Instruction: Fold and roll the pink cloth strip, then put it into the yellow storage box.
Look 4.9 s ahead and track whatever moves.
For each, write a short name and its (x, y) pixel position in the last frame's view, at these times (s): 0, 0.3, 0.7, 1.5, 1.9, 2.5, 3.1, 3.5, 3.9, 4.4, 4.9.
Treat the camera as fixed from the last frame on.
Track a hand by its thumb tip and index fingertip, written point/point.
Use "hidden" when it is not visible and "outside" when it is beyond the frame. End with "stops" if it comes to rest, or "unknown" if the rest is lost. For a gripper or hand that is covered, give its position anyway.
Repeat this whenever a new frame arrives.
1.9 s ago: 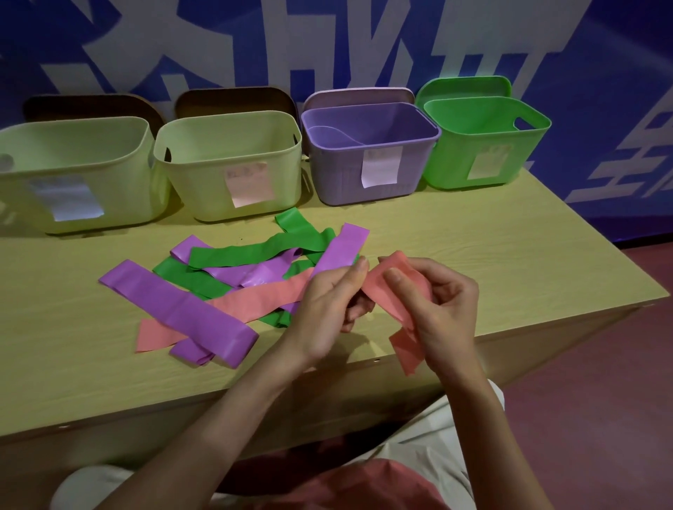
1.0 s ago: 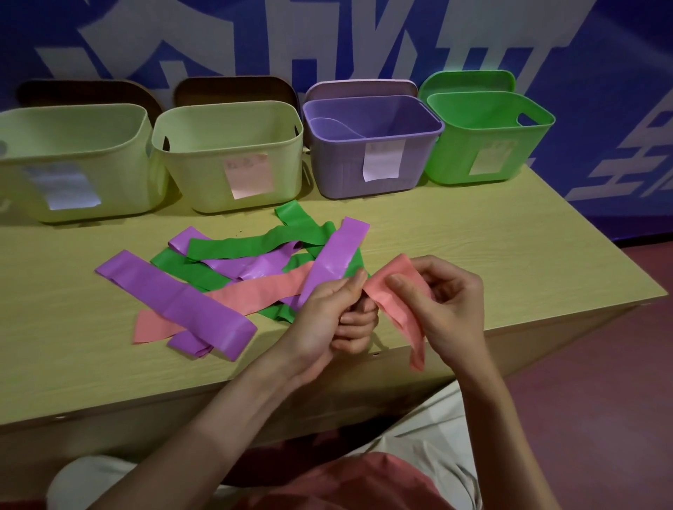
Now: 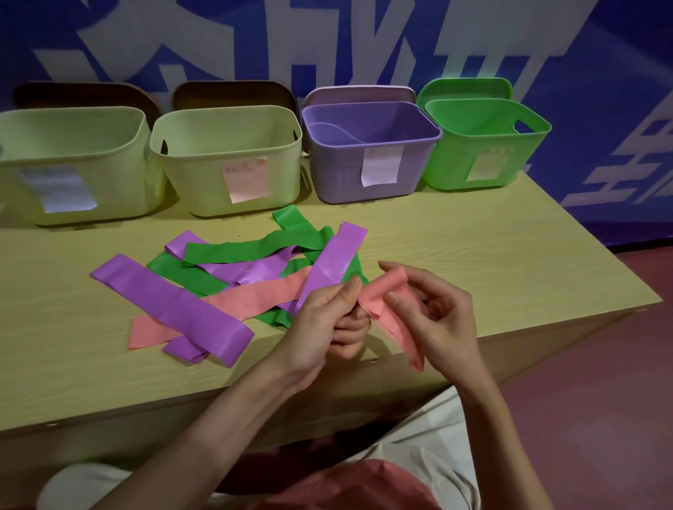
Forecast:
pink cloth strip: (389, 300) (389, 302) (383, 306) (384, 306) (377, 305) (368, 304) (367, 290) (374, 295) (373, 291) (365, 279) (372, 280)
left hand: (361, 280)/(352, 314) (361, 279)/(352, 323) (369, 290)/(363, 306) (361, 276)/(352, 314) (363, 281)/(357, 308) (346, 280)/(339, 315) (341, 277)/(335, 308) (351, 289)/(354, 328) (363, 297)/(364, 300) (347, 285)/(356, 293) (358, 284)/(357, 317)
right hand: (384, 294)/(383, 265) (380, 296)/(380, 276) (375, 297)/(373, 282) (382, 290)/(379, 271) (376, 290)/(372, 265) (366, 296)/(363, 281) (365, 293)/(371, 270) (375, 297)/(369, 273) (368, 291)/(372, 271) (378, 292)/(382, 268) (377, 284)/(394, 267)

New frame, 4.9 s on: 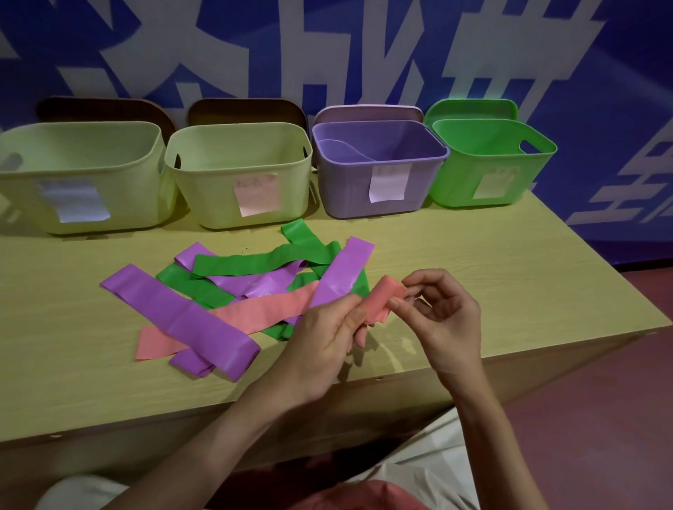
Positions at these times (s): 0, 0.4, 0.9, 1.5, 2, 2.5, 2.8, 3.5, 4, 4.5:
pink cloth strip: (380, 298) (354, 283) (304, 239) (274, 159) (262, 118) (269, 170) (277, 181) (278, 169) hidden hidden
left hand: (366, 302)/(364, 335) (341, 293)/(344, 298) (301, 252)/(294, 250) (283, 173)/(274, 165) (271, 119)/(265, 117) (266, 174)/(268, 173) (272, 184)/(267, 176) (264, 140)/(254, 146) (235, 210)/(239, 211) (221, 304)/(223, 296)
right hand: (384, 302)/(402, 284) (366, 289)/(366, 280) (314, 234)/(314, 228) (280, 159)/(281, 156) (266, 105)/(272, 109) (291, 139)/(293, 127) (290, 142)/(292, 131) (293, 123)/(297, 111) (294, 221)/(293, 207) (264, 307)/(264, 294)

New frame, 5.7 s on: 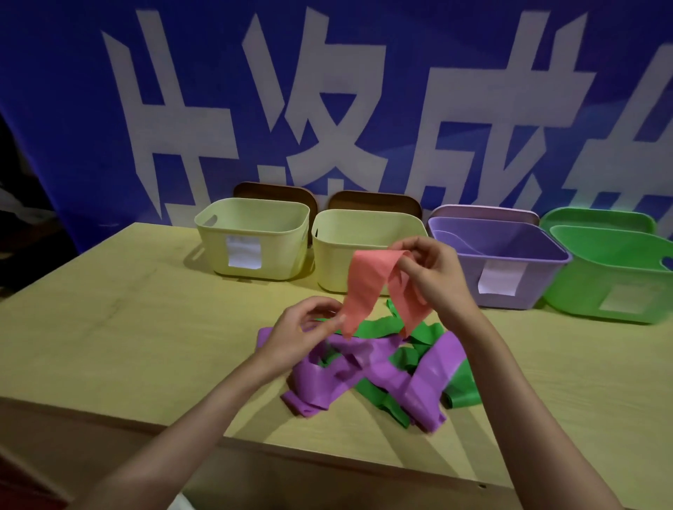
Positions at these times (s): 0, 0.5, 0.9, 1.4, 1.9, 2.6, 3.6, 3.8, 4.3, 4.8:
pink cloth strip: (379, 270) (410, 288) (426, 337) (416, 350) (460, 354) (510, 384) (511, 390) stops
left hand: (345, 320)/(341, 307) (370, 337)/(378, 336) (348, 301)/(359, 300) (342, 330)/(346, 330) (414, 280)/(417, 274) (511, 329)/(517, 327) (503, 464)/(505, 461) (501, 465)/(501, 461) (502, 484)/(499, 454) (504, 487)/(495, 448)
right hand: (396, 258)/(387, 251) (445, 272)/(436, 284) (464, 386)/(460, 382) (511, 374)/(515, 362) (543, 411)/(540, 404) (529, 458)/(516, 439) (531, 471)/(531, 463) (537, 475)/(532, 464) (539, 481)/(530, 454) (523, 454)/(531, 456)

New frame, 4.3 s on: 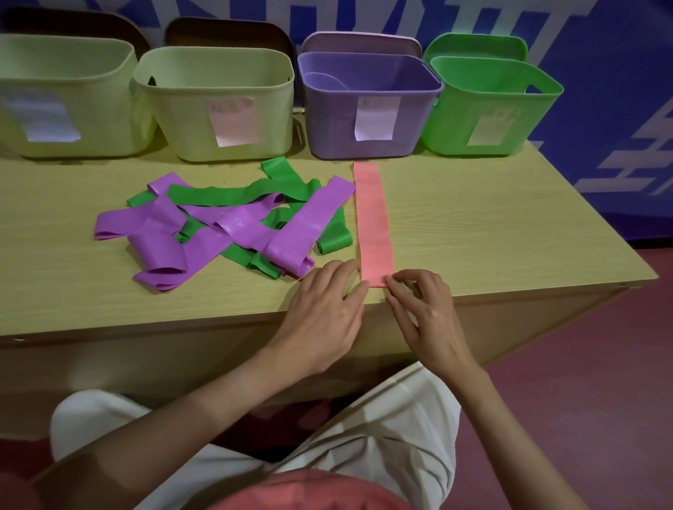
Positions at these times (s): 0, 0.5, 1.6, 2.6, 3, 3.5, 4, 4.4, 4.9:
pink cloth strip: (373, 225) (373, 225) (371, 222) (371, 230) (370, 241) (367, 217) (348, 239) (330, 236) (308, 245)
left hand: (358, 303)/(361, 282) (358, 304)/(357, 278) (365, 281)/(359, 269) (367, 280)/(370, 278) (360, 283)/(365, 280) (357, 236)/(361, 233) (319, 222)/(334, 221) (303, 217)/(310, 202) (276, 218)/(296, 220)
right hand: (392, 294)/(388, 275) (382, 277)/(388, 277) (377, 266)/(391, 264) (378, 288)/(383, 284) (380, 282)/(378, 279) (373, 235)/(373, 227) (343, 219)/(341, 207) (321, 216)/(324, 210) (302, 224)/(303, 205)

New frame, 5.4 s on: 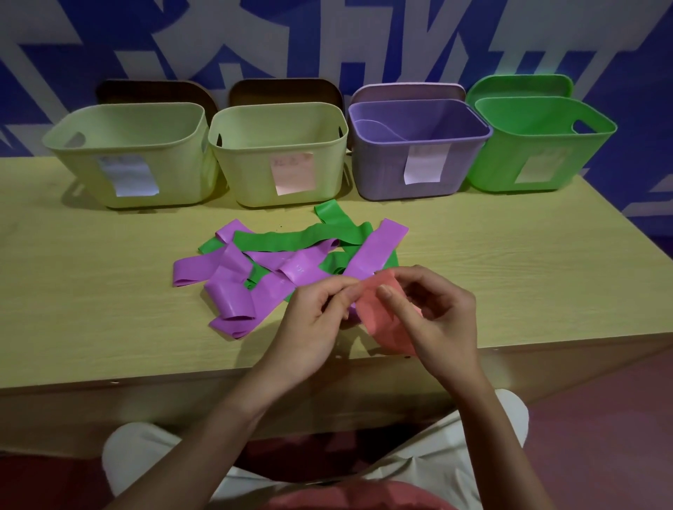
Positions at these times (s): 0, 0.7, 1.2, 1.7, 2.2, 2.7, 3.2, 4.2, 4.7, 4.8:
left hand: (357, 286)/(377, 289) (373, 290)/(372, 301) (361, 283)/(364, 316) (363, 289)/(359, 314) (365, 290)/(363, 312) (357, 278)/(357, 313) (372, 286)/(371, 326) (366, 289)/(371, 304) (365, 290)/(359, 298) (356, 286)/(355, 299)
right hand: (378, 290)/(378, 274) (388, 285)/(385, 282) (390, 291)/(386, 280) (382, 300)/(380, 286) (388, 296)/(383, 292) (383, 301)/(382, 281) (393, 296)/(384, 291) (382, 295)/(389, 263) (382, 290)/(382, 272) (376, 291)/(379, 270)

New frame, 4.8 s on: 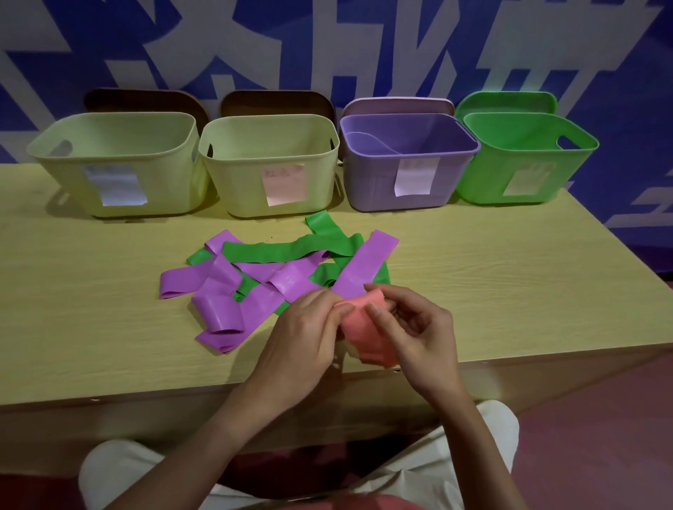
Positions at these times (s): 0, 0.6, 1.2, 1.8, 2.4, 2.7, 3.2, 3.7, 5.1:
pink cloth strip: (367, 327) (374, 328) (375, 315) (385, 319) (387, 329) (390, 330) (381, 332) (381, 328) (375, 324)
left hand: (345, 301)/(345, 313) (351, 292)/(346, 330) (351, 294)/(355, 321) (368, 303)/(372, 304) (365, 302)/(354, 337) (375, 316)/(375, 306) (363, 312)/(363, 338) (366, 310)/(361, 322) (349, 294)/(350, 319)
right hand: (365, 306)/(369, 285) (379, 305)/(370, 298) (378, 305)/(376, 285) (388, 299)/(384, 289) (390, 310)/(384, 304) (390, 307)/(385, 302) (388, 314)/(382, 282) (384, 306)/(376, 293) (376, 313)/(371, 280)

